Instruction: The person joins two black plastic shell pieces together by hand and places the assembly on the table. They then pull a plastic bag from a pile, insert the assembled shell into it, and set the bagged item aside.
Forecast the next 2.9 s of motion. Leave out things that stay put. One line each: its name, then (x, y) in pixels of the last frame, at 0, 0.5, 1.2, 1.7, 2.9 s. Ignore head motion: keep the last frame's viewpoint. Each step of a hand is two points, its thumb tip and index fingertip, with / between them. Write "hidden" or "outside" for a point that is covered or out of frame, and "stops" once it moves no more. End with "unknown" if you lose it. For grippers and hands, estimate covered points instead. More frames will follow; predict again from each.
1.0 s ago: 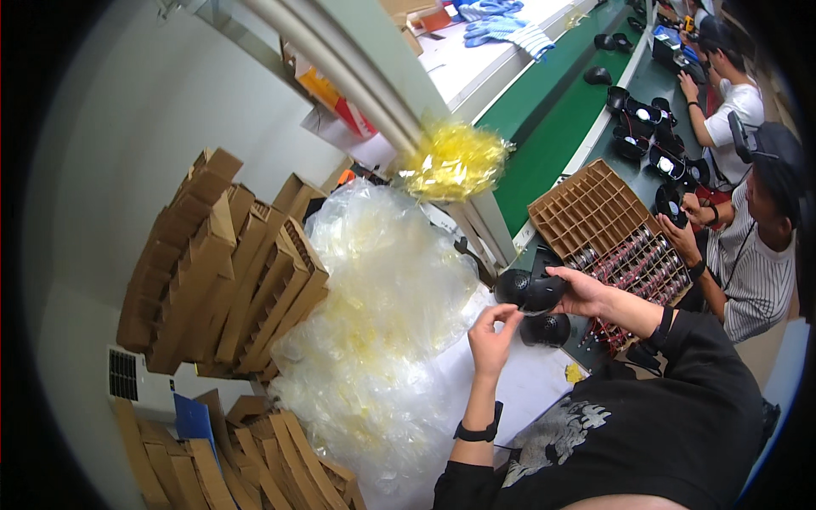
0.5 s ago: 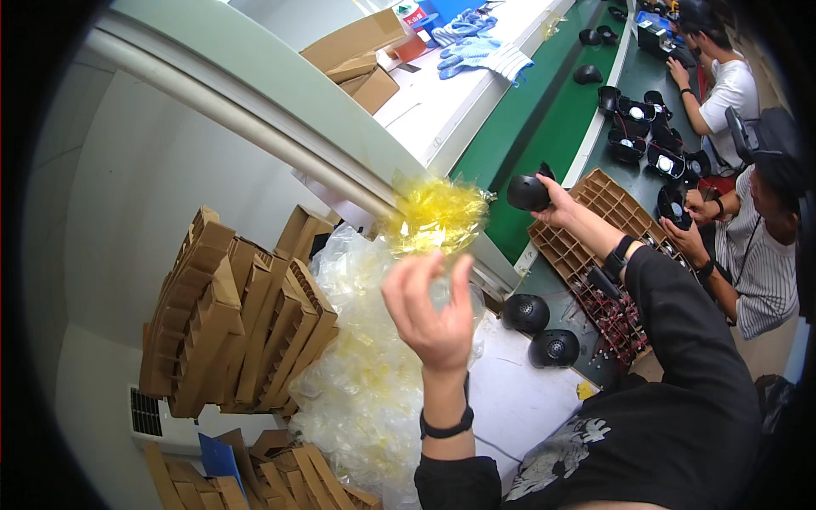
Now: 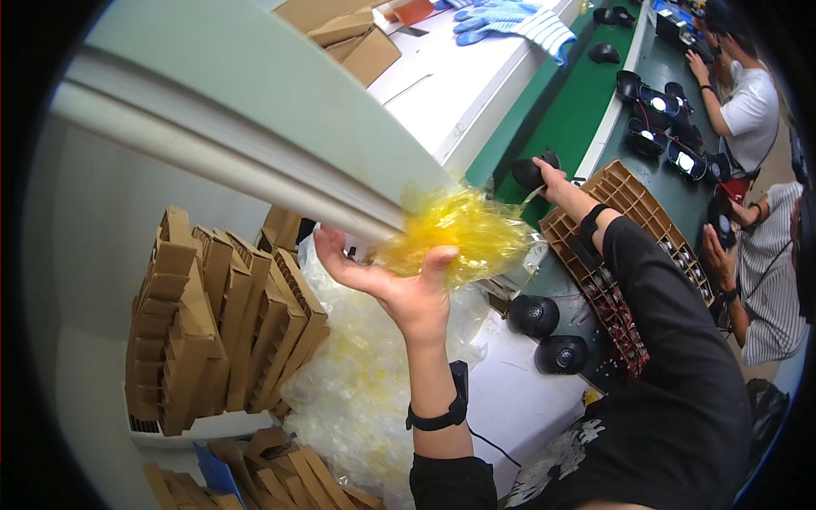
left hand: (470, 251)/(313, 231) (548, 281)/(432, 244) (498, 455)/(461, 447) outside unknown
right hand: (532, 156)/(551, 172) (552, 199)/(549, 197) (520, 440)/(522, 441) (443, 346)/(436, 340) (503, 497)/(499, 491)

